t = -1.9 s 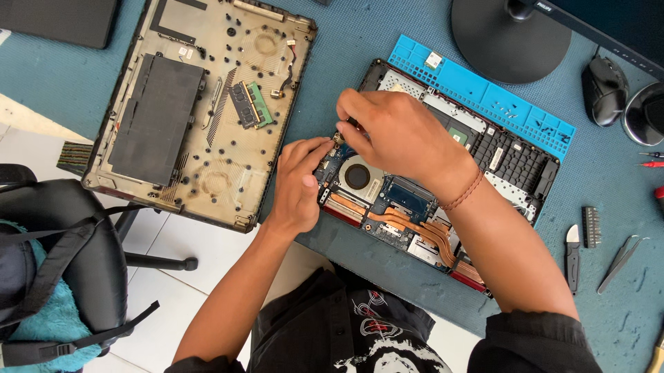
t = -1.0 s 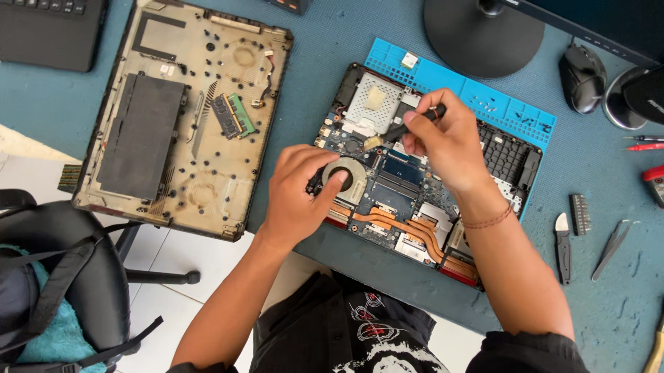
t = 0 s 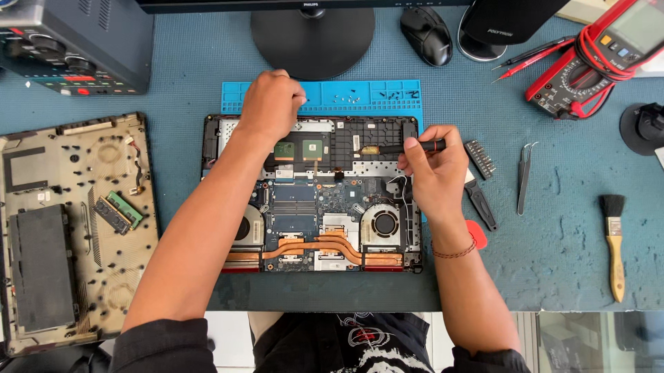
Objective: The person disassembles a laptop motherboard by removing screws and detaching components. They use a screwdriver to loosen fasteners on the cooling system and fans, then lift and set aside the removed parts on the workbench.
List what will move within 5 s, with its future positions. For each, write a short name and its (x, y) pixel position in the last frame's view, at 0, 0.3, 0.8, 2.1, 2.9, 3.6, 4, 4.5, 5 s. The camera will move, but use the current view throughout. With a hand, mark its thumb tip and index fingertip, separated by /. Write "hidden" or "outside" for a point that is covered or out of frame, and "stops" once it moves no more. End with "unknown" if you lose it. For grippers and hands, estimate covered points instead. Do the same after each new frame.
black precision screwdriver with taped tip: (396, 149) (382, 152) (266, 183) (234, 183) (227, 180) (227, 180) (227, 181) (233, 175) (233, 174)
left hand: (299, 103)/(298, 106) (291, 97)/(298, 97) (192, 220)/(217, 203) (227, 201)/(244, 169) (231, 206)/(235, 168) (234, 213)/(235, 176) (248, 212)/(232, 165) stops
right hand: (413, 139)/(422, 140) (394, 142)/(405, 144) (269, 173)/(274, 167) (237, 187)/(234, 179) (228, 183)/(220, 179) (226, 192)/(224, 177) (223, 192)/(221, 179) (226, 175)/(231, 168) (228, 178)/(227, 172)

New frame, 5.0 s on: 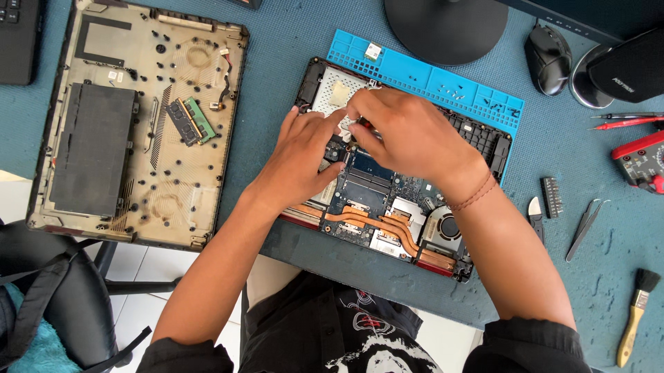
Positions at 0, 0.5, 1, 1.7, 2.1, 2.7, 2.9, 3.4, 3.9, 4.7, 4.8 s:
black precision screwdriver with taped tip: (363, 125) (362, 126) (363, 126) (362, 126) (375, 124) (456, 170) (472, 180) (485, 177) (498, 174) (490, 184) (471, 193)
left hand: (340, 168)/(345, 113) (337, 168)/(342, 132) (338, 167)/(341, 144) (339, 167)/(337, 146) (339, 167)/(338, 145) (398, 179)/(403, 174) (418, 188)/(422, 183) (448, 171)/(453, 170) (420, 84)/(425, 82) (414, 102)/(408, 86) (401, 140)/(400, 129)
right hand: (357, 127)/(359, 121) (356, 129)/(360, 121) (354, 132)/(359, 119) (361, 132)/(358, 121) (378, 128)/(374, 109) (473, 161)/(483, 158) (490, 175)/(501, 172) (504, 174)/(513, 174) (516, 171)/(524, 173) (508, 174)/(517, 180) (485, 184)/(498, 188)

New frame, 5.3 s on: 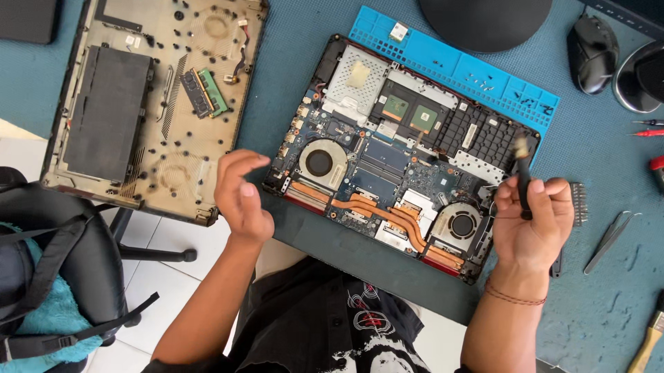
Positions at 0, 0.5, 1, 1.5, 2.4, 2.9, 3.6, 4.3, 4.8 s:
black precision screwdriver with taped tip: (524, 174) (482, 185) (401, 219) (382, 230) (559, 169) (537, 184) (530, 189) stops
left hand: (245, 186)/(266, 162) (228, 184)/(280, 151) (229, 181)/(285, 152) (248, 186)/(297, 155) (273, 190)/(309, 157) (280, 188)/(310, 160) (280, 188)/(308, 159) (296, 168)/(298, 161) (319, 169)/(315, 171)
right hand: (536, 182)/(544, 196) (490, 191)/(492, 182) (410, 219)/(399, 212) (380, 231)/(375, 222) (550, 180)/(558, 174) (523, 195)/(527, 194) (517, 194)/(528, 200) (386, 181)/(380, 177) (366, 134)/(361, 131)

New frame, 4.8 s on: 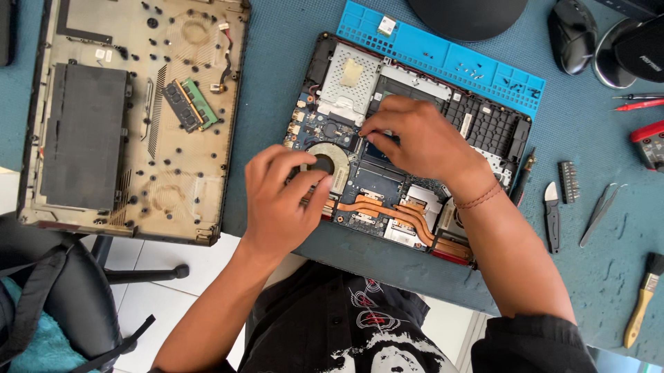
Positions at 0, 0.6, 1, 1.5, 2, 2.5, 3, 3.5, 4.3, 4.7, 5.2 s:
left hand: (328, 176)/(324, 179) (360, 157)/(356, 155) (359, 153)/(357, 156) (358, 151)/(355, 154) (351, 148)/(346, 148) (335, 150)/(336, 149) (342, 147)/(343, 144) (345, 147)/(345, 144) (337, 130)/(335, 130) (347, 143)/(343, 143) (373, 136)/(372, 134)
right hand: (370, 135)/(366, 132) (368, 142)/(369, 143) (364, 142)/(366, 147) (366, 138)/(368, 145) (368, 131)/(371, 132) (361, 137)/(357, 140) (365, 136)/(362, 138) (360, 135)/(362, 134) (373, 163)/(368, 153) (394, 143)/(386, 127) (408, 139)/(407, 134)

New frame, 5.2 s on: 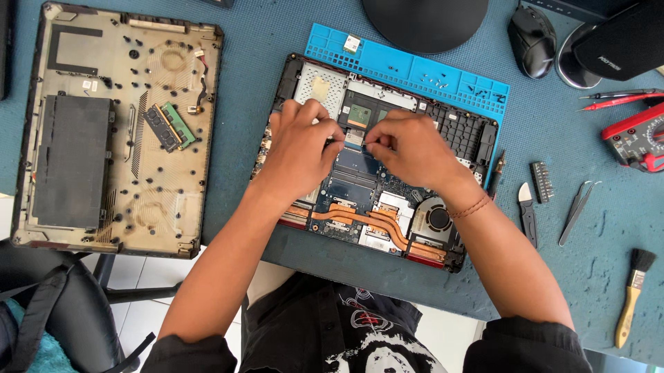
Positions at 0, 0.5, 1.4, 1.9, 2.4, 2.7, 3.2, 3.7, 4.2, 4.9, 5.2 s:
left hand: (339, 147)/(336, 145) (348, 150)/(344, 151) (342, 140)/(338, 144) (345, 139)/(338, 143) (345, 137)/(341, 144) (346, 136)/(340, 144) (347, 133)/(343, 142) (346, 131)/(347, 141) (345, 135)/(344, 143) (366, 174)/(343, 147) (330, 176)/(312, 145)

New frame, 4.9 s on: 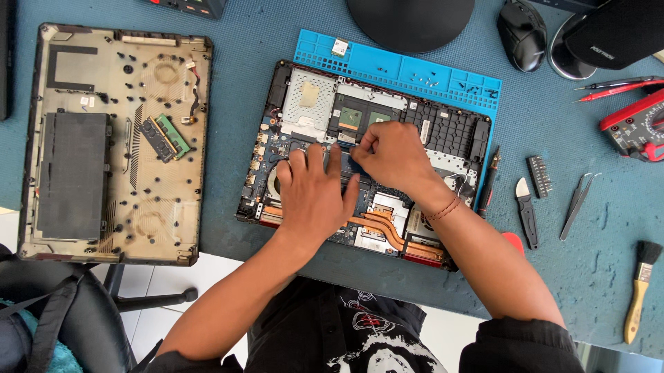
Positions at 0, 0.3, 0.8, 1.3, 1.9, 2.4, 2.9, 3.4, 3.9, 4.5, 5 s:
left hand: (357, 176)/(333, 150) (319, 179)/(301, 150) (209, 182)/(249, 152) (203, 204)/(248, 152) (179, 215)/(229, 151) (198, 204)/(231, 152) (211, 206)/(242, 152) (214, 206)/(252, 166) (233, 145)/(257, 130) (278, 104)/(278, 114) (332, 213)/(320, 195)
right hand: (359, 152)/(363, 155) (356, 158)/(361, 158) (312, 175)/(318, 174) (314, 178)/(316, 170) (303, 224)/(293, 198) (476, 182)/(489, 166) (463, 198)/(480, 183) (455, 200)/(474, 184) (458, 201)/(476, 186) (457, 203)/(480, 186) (450, 203)/(482, 184)

